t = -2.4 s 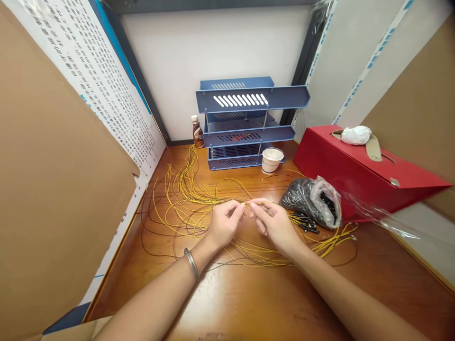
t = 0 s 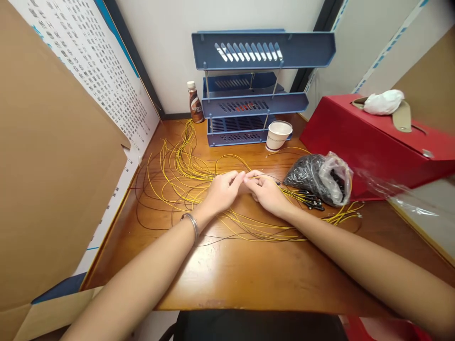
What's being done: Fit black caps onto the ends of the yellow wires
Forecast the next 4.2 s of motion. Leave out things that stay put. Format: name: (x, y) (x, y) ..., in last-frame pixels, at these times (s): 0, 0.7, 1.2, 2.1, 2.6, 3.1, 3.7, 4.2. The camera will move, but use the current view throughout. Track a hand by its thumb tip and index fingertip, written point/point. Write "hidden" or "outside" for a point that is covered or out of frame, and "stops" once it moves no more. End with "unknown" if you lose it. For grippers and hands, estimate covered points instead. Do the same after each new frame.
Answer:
yellow wire with dark strand: (249, 176) (252, 174) (253, 175) (254, 174) (253, 175) (253, 174) (254, 173) (268, 186)
left hand: (245, 173)/(237, 189) (245, 175)/(237, 187) (245, 175)/(240, 189) (245, 180)/(244, 178) (243, 176)/(243, 180) (243, 179)/(245, 181) (243, 176)/(241, 181) (235, 168)/(234, 173)
right hand: (240, 179)/(244, 183) (246, 173)/(248, 178) (245, 173)/(248, 180) (246, 173)/(249, 181) (246, 173)/(248, 179) (245, 173)/(248, 180) (251, 170)/(252, 175) (334, 206)/(317, 195)

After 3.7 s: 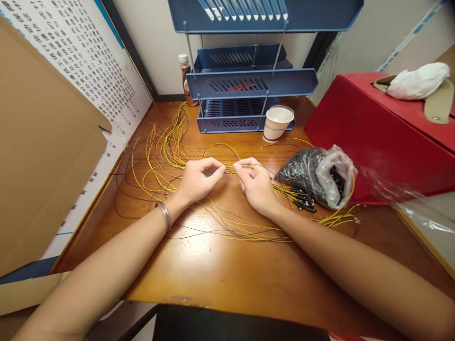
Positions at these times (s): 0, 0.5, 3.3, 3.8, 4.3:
yellow wire with dark strand: (238, 167) (250, 184) (218, 175) (218, 172) (242, 196)
left hand: (225, 170)/(225, 174) (216, 160)/(216, 166) (214, 171)/(215, 175) (216, 172)/(217, 176) (230, 190)/(230, 191)
right hand: (233, 164)/(236, 169) (318, 215)/(304, 198) unknown

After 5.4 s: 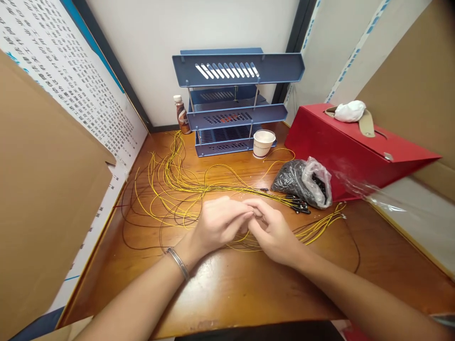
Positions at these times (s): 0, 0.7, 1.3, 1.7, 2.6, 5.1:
yellow wire with dark strand: (254, 213) (248, 201) (246, 207) (247, 206) (253, 210) (290, 194)
left hand: (248, 215)/(254, 215) (235, 197)/(237, 202) (229, 195)/(231, 202) (237, 207)/(237, 211) (242, 219)/(241, 224) (304, 189)/(307, 185)
right hand: (247, 216)/(238, 211) (256, 206)/(251, 210) (256, 213)/(250, 216) (256, 211)/(250, 215) (254, 207)/(238, 207) (266, 179)/(259, 185)

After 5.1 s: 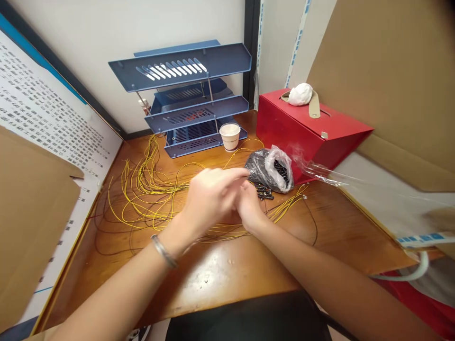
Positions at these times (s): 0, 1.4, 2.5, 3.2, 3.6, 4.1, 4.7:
yellow wire with dark strand: (243, 186) (224, 192) (221, 195) (219, 196) (218, 196) (219, 195) (222, 195)
left hand: (245, 180)/(250, 175) (201, 199)/(200, 198) (204, 203)/(207, 202) (203, 201)/(207, 206) (204, 203)/(207, 209) (200, 200)/(204, 207) (201, 198)/(203, 196)
right hand: (225, 174)/(223, 180) (215, 195)/(217, 200) (211, 199)/(213, 203) (208, 201)/(213, 208) (208, 201)/(211, 204) (209, 200)/(211, 204) (212, 200)/(216, 205)

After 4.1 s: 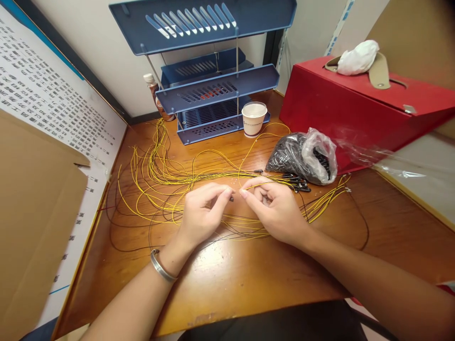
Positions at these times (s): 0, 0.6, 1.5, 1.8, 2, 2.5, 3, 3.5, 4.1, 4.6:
left hand: (231, 192)/(235, 199) (231, 190)/(233, 187) (233, 192)/(235, 189) (234, 193)/(236, 192) (237, 196)/(238, 194) stops

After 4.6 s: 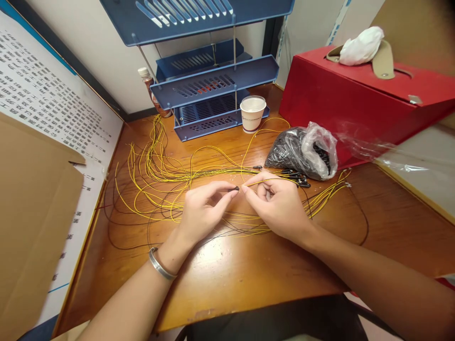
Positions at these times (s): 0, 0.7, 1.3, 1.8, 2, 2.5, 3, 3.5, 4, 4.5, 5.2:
right hand: (245, 188)/(245, 191) (245, 189)/(244, 192) (242, 189)/(241, 192) (244, 186)/(243, 189) (244, 186)/(246, 190) (243, 189)/(242, 194) (247, 184)/(248, 202) (245, 186)/(247, 192) (242, 187)/(249, 196) (240, 188)/(245, 192) (239, 190)/(243, 195)

